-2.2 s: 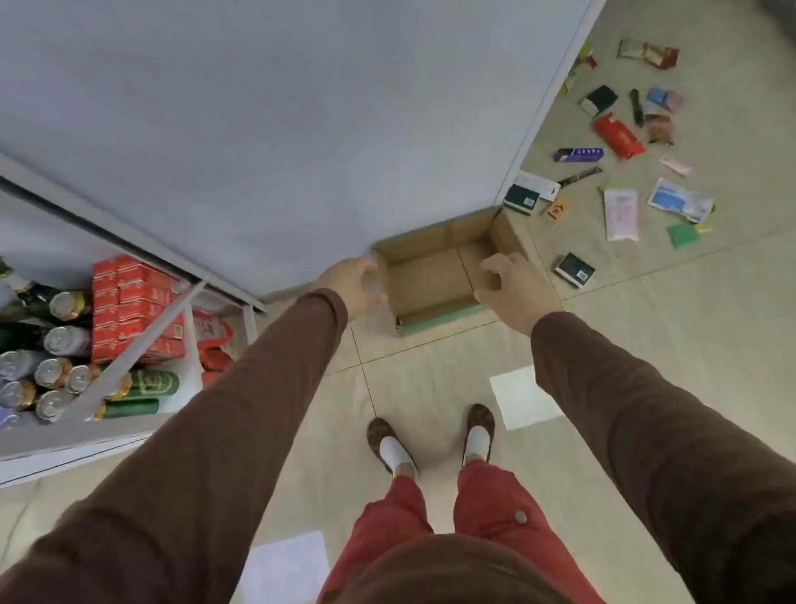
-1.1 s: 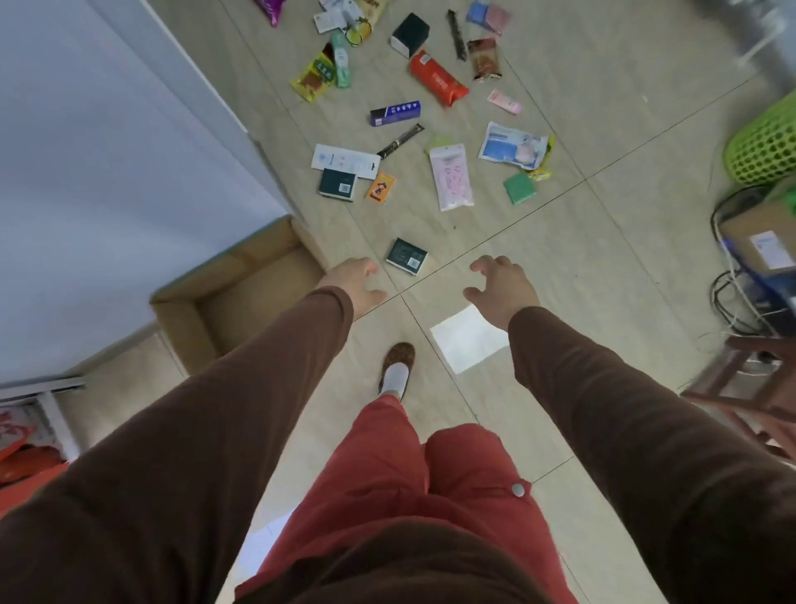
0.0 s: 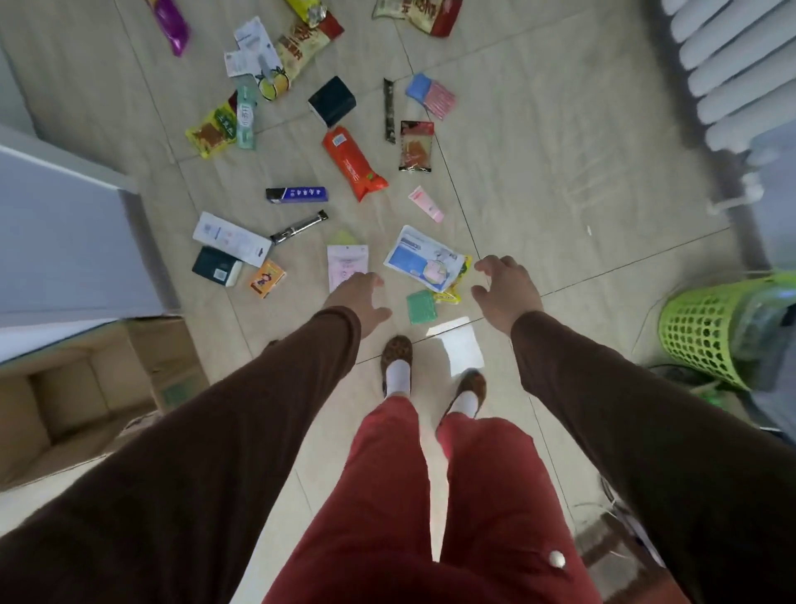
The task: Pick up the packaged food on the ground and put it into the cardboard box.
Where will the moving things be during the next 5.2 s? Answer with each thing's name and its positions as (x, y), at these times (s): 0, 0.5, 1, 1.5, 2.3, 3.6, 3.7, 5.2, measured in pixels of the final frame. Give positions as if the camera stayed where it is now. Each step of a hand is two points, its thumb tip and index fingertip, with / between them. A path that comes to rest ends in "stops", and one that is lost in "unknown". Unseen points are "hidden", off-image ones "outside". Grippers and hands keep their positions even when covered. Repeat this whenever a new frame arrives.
white and blue pouch: (424, 259) (424, 259) (435, 263) (423, 268) (440, 305) (296, 426) (273, 440) (71, 421)
yellow and green snack packet: (453, 286) (453, 286) (453, 286) (450, 253) (423, 220) (332, 364) (311, 377) (135, 388)
left hand: (389, 311)/(378, 282) (424, 266)/(419, 248) (421, 256)/(432, 236) (420, 266)/(410, 260) (436, 304)/(424, 305) (275, 451)/(261, 456) (249, 470)/(234, 475) outside
right hand: (479, 288)/(479, 268) (488, 232)/(481, 224) (466, 273)/(475, 267) (447, 256)/(449, 262) (417, 217)/(428, 211) (311, 383)/(314, 377) (286, 400)/(291, 395) (54, 419)/(65, 408)

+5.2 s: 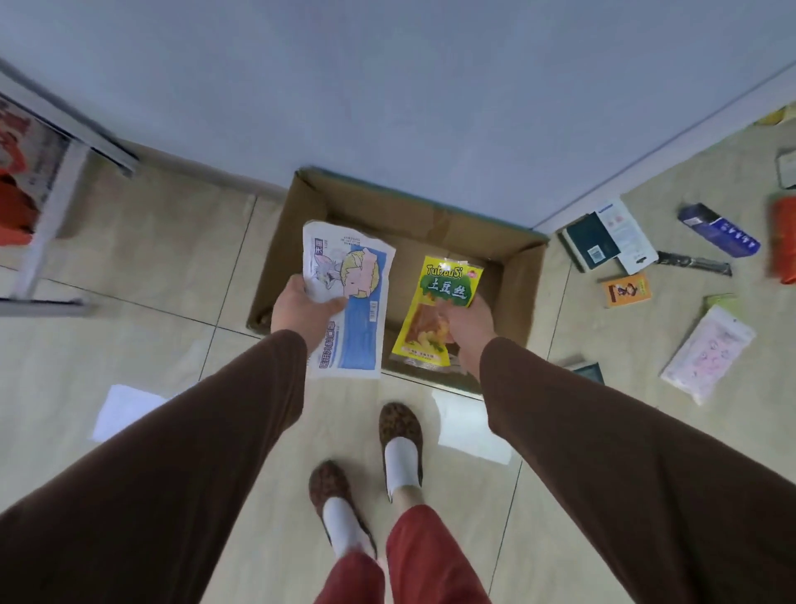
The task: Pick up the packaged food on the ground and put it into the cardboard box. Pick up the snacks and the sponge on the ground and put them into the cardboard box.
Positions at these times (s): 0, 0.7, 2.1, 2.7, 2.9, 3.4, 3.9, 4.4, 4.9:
white and blue pouch: (348, 296) (372, 276) stops
yellow and green snack packet: (437, 310) (414, 275) stops
left hand: (345, 296)/(321, 290) (389, 327)/(391, 297) outside outside outside outside outside outside outside
right hand: (437, 302)/(443, 295) (496, 365)/(496, 343) outside outside outside outside outside outside outside

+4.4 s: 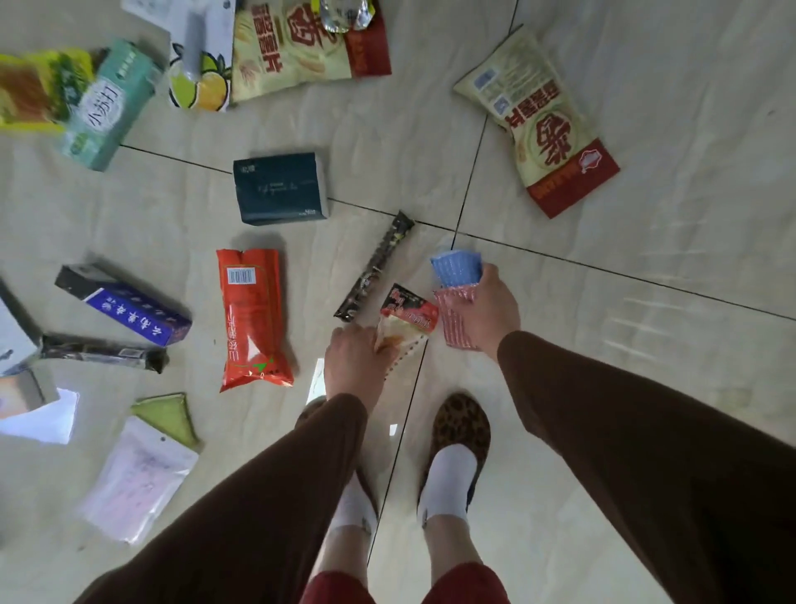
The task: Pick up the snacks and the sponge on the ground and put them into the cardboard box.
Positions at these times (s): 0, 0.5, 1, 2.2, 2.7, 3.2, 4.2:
pink striped sponge: (459, 316) (473, 303) (443, 315) (307, 233) (325, 280) (175, 498) outside
blue sponge: (456, 268) (481, 252) (445, 262) (288, 179) (300, 211) (100, 440) outside
clear snack packet with red top: (402, 324) (404, 262) (302, 291) (277, 297) (252, 343) (47, 596) outside
black stick packet: (374, 266) (336, 255) (296, 243) hidden hidden hidden outside
orange-red snack package: (254, 319) (254, 319) (246, 291) (258, 317) (253, 385) outside outside
dark green tissue pack: (280, 188) (280, 188) (280, 188) (263, 217) (268, 261) (63, 520) outside
left hand: (387, 346)/(376, 345) (389, 287)/(371, 257) (296, 309)/(277, 299) (242, 293)/(233, 294) (197, 372)/(200, 370) outside outside
right hand: (447, 297)/(473, 274) (467, 277)/(484, 274) (430, 294)/(450, 276) (246, 227)/(285, 183) (253, 284)/(266, 262) outside outside

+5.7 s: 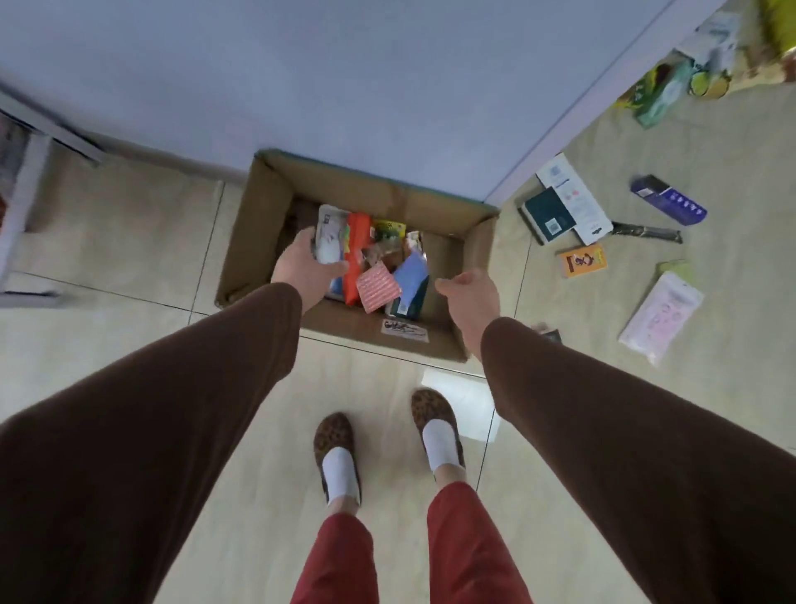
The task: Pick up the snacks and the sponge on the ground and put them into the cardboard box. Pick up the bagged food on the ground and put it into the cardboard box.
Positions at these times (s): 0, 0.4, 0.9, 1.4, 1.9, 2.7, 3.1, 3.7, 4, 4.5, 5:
cream and red Majiang bag: outside outside outside outside outside outside outside outside outside outside (770, 42)
cream and red Majiang bag: (760, 70) (760, 70) (760, 70) (760, 70) (760, 70) (760, 70) (760, 70) (764, 66) (728, 91) (787, 94) (710, 80)
long yellow snack package: (781, 25) (781, 25) (781, 25) (781, 25) (781, 25) (781, 25) (781, 25) (781, 25) (781, 25) (781, 25) outside
left hand: (348, 265)/(313, 232) (373, 303)/(368, 288) (599, 390)/(591, 376) outside/(790, 387) outside outside outside (793, 62)/(778, 47) (747, 79)/(737, 59) outside (736, 67)/(714, 71)
right hand: (443, 282)/(448, 283) (497, 329)/(503, 340) (703, 437)/(704, 423) outside outside outside outside outside outside outside outside/(790, 24)

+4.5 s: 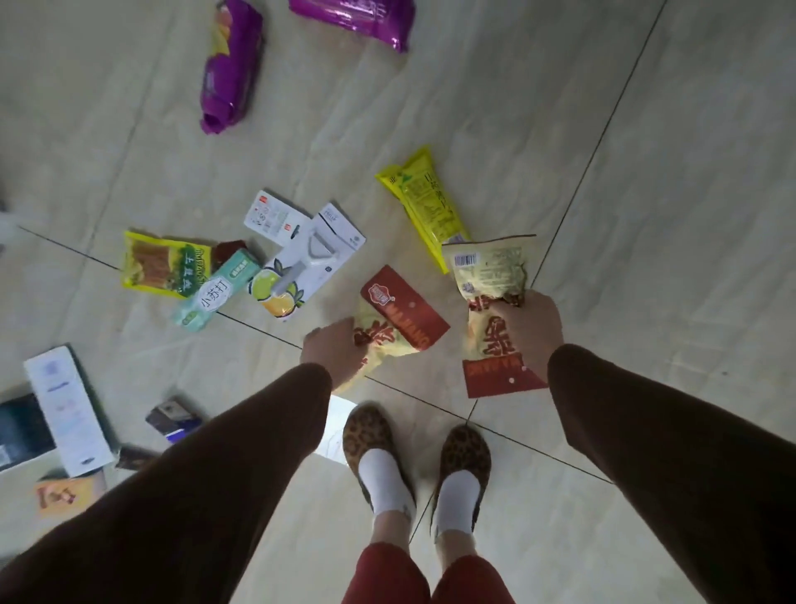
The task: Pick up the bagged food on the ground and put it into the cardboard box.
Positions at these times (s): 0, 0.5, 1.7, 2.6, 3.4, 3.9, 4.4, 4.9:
cream and red Majiang bag: (496, 315) (416, 231) (357, 375) outside outside outside outside outside
cream and red Majiang bag: (388, 325) (329, 267) (264, 418) outside outside outside outside outside
long yellow snack package: (425, 205) (427, 176) (361, 311) outside outside outside outside outside
peeler on lemon-print card: (307, 262) (298, 244) (248, 527) outside outside outside outside outside
left hand: (361, 341)/(360, 336) (308, 276)/(297, 267) (204, 497)/(203, 480) outside outside outside outside outside
right hand: (493, 307)/(498, 320) (399, 221)/(420, 219) (306, 426)/(307, 421) outside outside outside outside outside

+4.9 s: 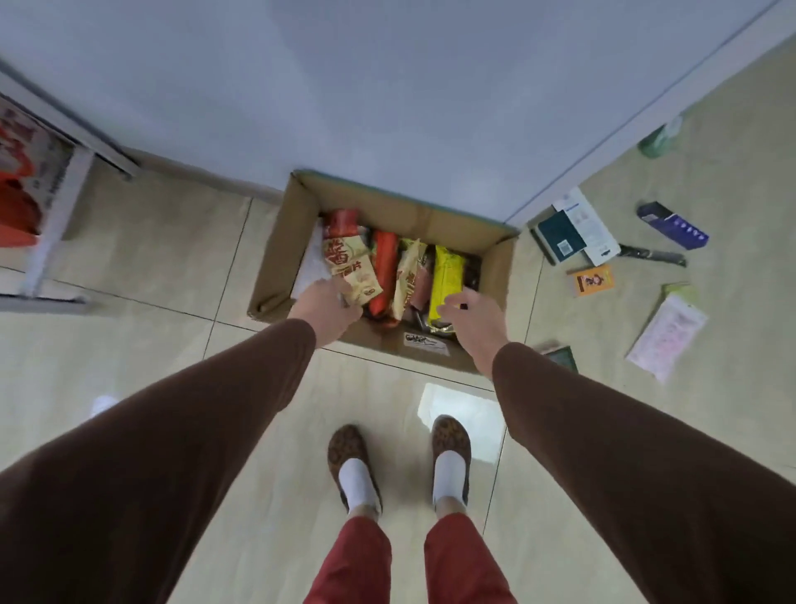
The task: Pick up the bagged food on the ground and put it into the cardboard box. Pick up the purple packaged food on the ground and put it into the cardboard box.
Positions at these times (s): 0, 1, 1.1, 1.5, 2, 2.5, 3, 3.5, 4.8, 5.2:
purple snack package with chips picture: (636, 10) (636, 10) (636, 10) (636, 10) (636, 10) (636, 10) (636, 10) (636, 10) (659, 21) (679, 79)
purple snack package with barcode: outside outside outside outside outside outside outside outside outside (705, 51)
left hand: (358, 308)/(351, 293) (726, 465)/(714, 444) (750, 462)/(735, 440) outside outside outside outside outside (691, 1)/(663, 19) (721, 62)/(682, 75)
right hand: (440, 308)/(444, 304) (787, 498)/(777, 479) outside outside outside outside outside outside outside (728, 42)/(714, 32)

